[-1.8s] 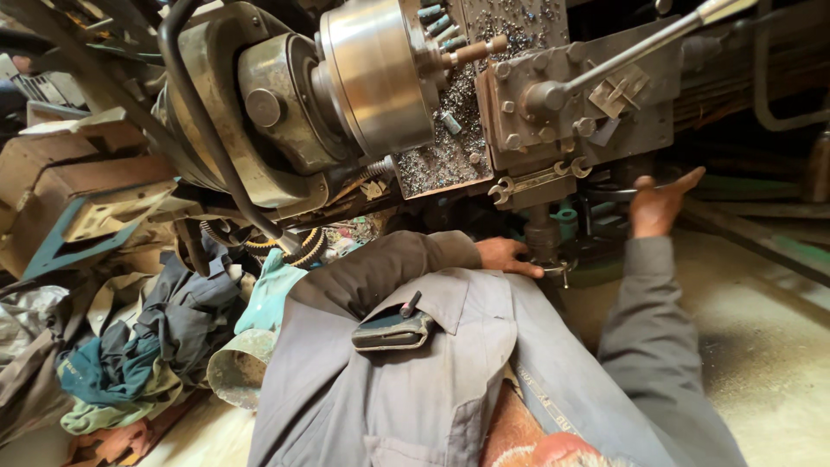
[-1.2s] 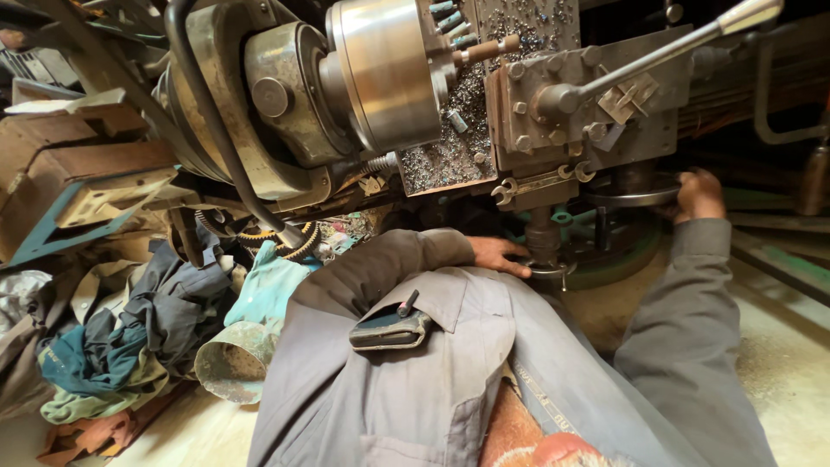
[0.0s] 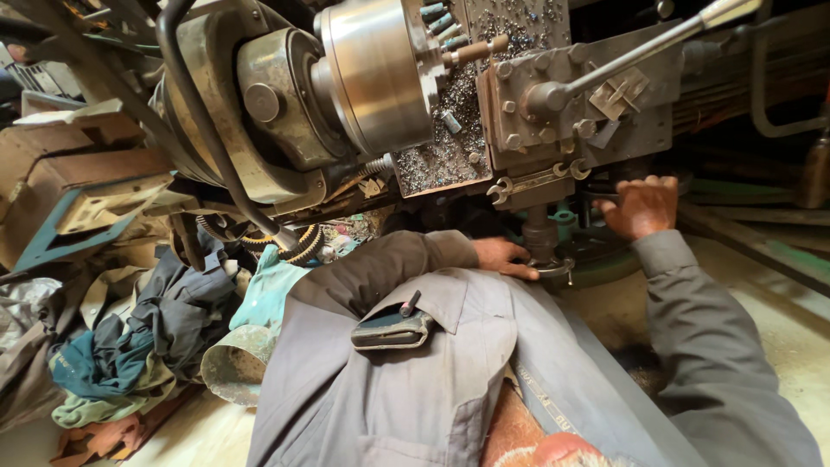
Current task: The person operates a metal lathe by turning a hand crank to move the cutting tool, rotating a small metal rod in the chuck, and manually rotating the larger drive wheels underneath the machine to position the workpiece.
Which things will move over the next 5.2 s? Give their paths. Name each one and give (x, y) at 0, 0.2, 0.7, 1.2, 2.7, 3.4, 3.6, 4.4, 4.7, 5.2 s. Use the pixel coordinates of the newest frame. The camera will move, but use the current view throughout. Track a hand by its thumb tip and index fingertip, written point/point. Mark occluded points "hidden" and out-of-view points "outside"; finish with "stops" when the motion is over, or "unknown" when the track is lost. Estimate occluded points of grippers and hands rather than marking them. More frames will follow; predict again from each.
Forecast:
right hand: (595, 202)/(622, 200) (589, 203)/(613, 204) (644, 186)/(693, 162) (680, 169)/(690, 154) (596, 201)/(624, 199) (648, 181)/(696, 168) (672, 172)/(691, 161) (677, 163)/(664, 167) (680, 161)/(667, 167) (611, 208)/(639, 197)

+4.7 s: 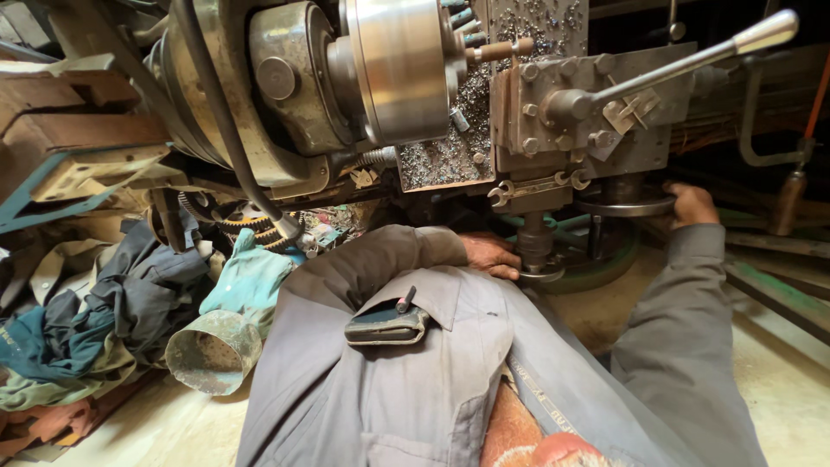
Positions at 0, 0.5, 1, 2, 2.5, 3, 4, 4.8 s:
right hand: (670, 179)/(657, 184) (604, 218)/(629, 210) (593, 211)/(617, 210) (663, 185)/(666, 176) (665, 184)/(656, 182) (667, 176)/(659, 173) (595, 215)/(625, 209) (632, 200)/(670, 180)

